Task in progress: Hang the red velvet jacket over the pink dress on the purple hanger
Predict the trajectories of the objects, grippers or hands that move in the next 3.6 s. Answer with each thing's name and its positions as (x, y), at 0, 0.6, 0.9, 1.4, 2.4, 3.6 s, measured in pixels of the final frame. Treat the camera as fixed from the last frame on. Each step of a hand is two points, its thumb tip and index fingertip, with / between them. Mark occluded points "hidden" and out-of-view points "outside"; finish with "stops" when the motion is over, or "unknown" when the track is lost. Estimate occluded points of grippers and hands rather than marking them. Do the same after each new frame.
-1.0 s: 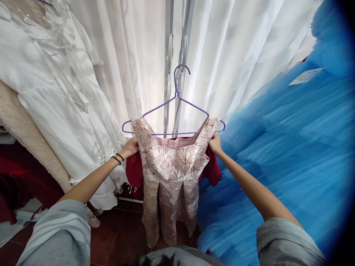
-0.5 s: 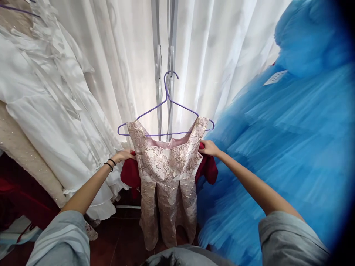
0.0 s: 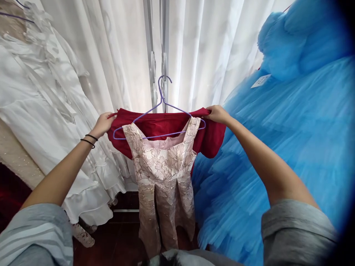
red velvet jacket: (166, 126) (160, 148) (162, 150) (162, 148) stops
left hand: (115, 113)/(118, 116) (160, 141)/(161, 141) (156, 145)/(157, 142) (146, 114)/(146, 114) (158, 128)/(158, 128) (143, 138)/(145, 136)
right hand: (203, 115)/(205, 114) (175, 140)/(180, 118) (177, 151)/(175, 134) (184, 113)/(178, 113) (171, 151)/(172, 153) (178, 169)/(182, 159)

